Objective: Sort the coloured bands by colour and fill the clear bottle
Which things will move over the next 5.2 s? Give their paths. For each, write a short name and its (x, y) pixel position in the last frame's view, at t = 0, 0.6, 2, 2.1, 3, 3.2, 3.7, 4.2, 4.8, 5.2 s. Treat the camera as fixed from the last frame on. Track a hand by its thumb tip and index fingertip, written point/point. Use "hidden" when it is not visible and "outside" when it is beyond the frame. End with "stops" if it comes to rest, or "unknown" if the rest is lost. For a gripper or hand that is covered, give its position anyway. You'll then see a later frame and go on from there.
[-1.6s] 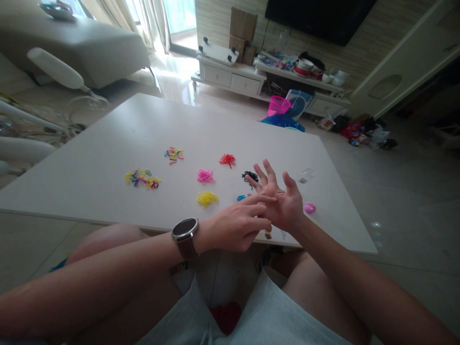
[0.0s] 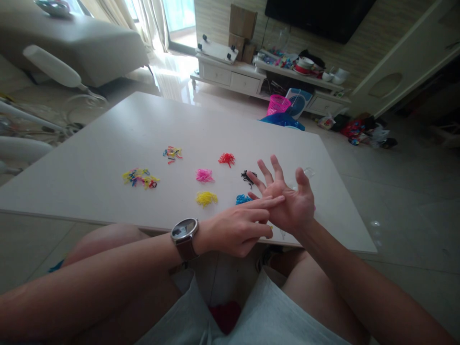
yellow rubber band: hidden hidden (259, 179) (251, 186) (249, 186) (251, 185) (243, 181) (207, 191) hidden hidden
left hand: (260, 235)/(273, 248) (235, 170)/(240, 168) (223, 154)/(253, 171) (222, 154)/(251, 167) (249, 181)/(254, 183) (251, 186)/(249, 188) (240, 182)/(239, 186) (208, 194)/(208, 195) (160, 172)/(157, 169) (157, 183)/(154, 180)
right hand: (303, 165)/(272, 151) (309, 165)/(278, 149) (263, 178)/(263, 179) (254, 192)/(253, 191) (252, 185)/(251, 190) (252, 185)/(253, 190) (246, 182)/(246, 186) (244, 194)/(241, 187) (245, 196)/(242, 190) (244, 198)/(240, 193)

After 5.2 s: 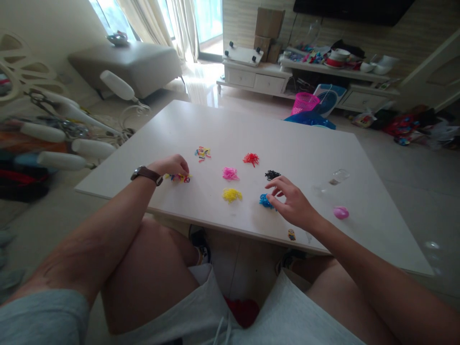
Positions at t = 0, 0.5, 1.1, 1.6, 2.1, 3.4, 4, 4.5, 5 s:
yellow rubber band: hidden hidden (258, 194) (260, 194) (259, 192) (258, 192) (233, 189) hidden hidden
left hand: (189, 179)/(187, 176) (214, 173)/(213, 173) (261, 197)/(257, 193) (260, 197)/(259, 195) (257, 196)/(257, 194) (254, 194)/(251, 193) (231, 190)/(233, 190) (198, 163)/(197, 161) (184, 171)/(181, 166)
right hand: (269, 196)/(265, 192) (266, 198)/(264, 196) (260, 198)/(259, 197) (265, 194)/(264, 197) (264, 195)/(264, 199) (266, 195)/(265, 199) (268, 196)/(265, 196) stops

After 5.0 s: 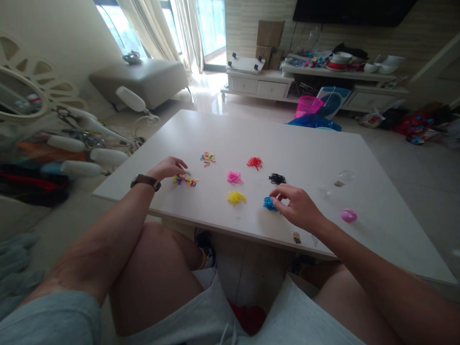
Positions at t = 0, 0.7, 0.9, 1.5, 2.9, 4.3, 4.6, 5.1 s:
multicoloured rubber band: hidden (187, 170) (192, 167) (207, 166) hidden hidden hidden hidden
left hand: (190, 175)/(187, 171) (189, 170)/(187, 170) (194, 168)/(191, 167) (209, 169)/(205, 169) (193, 172)/(189, 170) stops
right hand: (274, 199)/(272, 201) (272, 201)/(270, 204) (271, 202)/(270, 205) (269, 205)/(268, 208) (269, 207)/(267, 210) (269, 209)/(268, 213) stops

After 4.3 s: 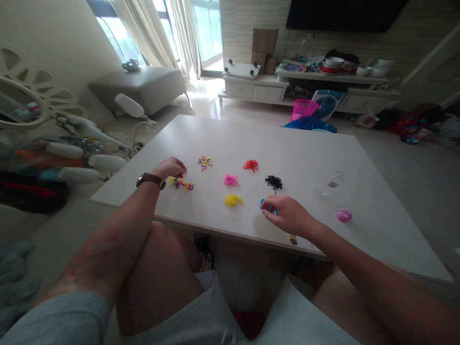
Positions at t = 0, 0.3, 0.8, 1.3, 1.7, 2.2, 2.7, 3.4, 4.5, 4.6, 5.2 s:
black rubber band: hidden hidden hidden hidden hidden hidden (212, 175) (260, 195) (260, 198) stops
left hand: (190, 175)/(186, 173) (188, 176)/(187, 173) (191, 176)/(188, 173) (194, 178)/(191, 173) (194, 178)/(192, 175) (194, 176)/(191, 173) (212, 177)/(211, 174) (261, 199)/(262, 195) (259, 203)/(259, 200) stops
right hand: (265, 211)/(265, 214) (264, 211)/(264, 215) (265, 213)/(264, 217) (265, 214)/(265, 217) (265, 215)/(265, 219) (265, 216)/(266, 220) (264, 214)/(264, 218) (264, 199)/(263, 202) stops

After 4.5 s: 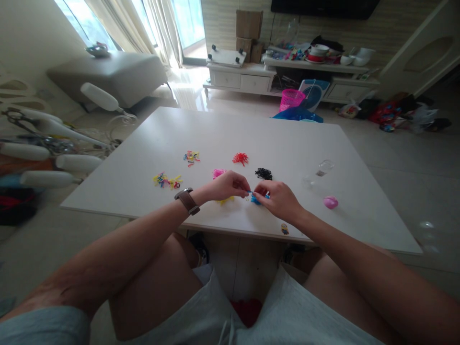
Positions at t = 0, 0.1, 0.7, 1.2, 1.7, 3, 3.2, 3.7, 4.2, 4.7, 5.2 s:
black rubber band: (251, 192) (251, 192) (250, 192) (254, 185) (263, 189) hidden hidden hidden hidden hidden hidden
left hand: (250, 196)/(249, 193) (249, 196)/(249, 193) (248, 195)/(247, 194) (244, 186)/(242, 186) (246, 189)/(244, 187) (217, 179)/(217, 178) (191, 165)/(189, 163) (175, 184)/(176, 181) (177, 188)/(177, 186) (178, 187)/(178, 186) (180, 177)/(176, 177)
right hand: (255, 194)/(255, 197) (255, 194)/(256, 198) (256, 196)/(255, 198) (263, 187)/(262, 190) (265, 192)/(264, 194) (266, 196)/(266, 197) (267, 195)/(267, 197) (266, 197)/(268, 199) (266, 198)/(267, 200) stops

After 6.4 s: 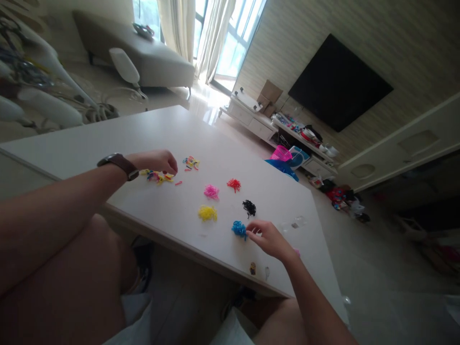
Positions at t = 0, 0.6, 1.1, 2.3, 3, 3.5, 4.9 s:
black rubber band: hidden (189, 180) (213, 198) (247, 207) stops
left hand: (173, 175)/(173, 174) (188, 183)/(187, 181) (217, 198)/(214, 196) (249, 211)/(245, 209) (244, 211)/(242, 207) (247, 208)/(244, 205) (232, 195)/(231, 194)
right hand: (246, 233)/(245, 236) (234, 233)/(236, 236) (230, 226)/(226, 225) (247, 209)/(247, 210) stops

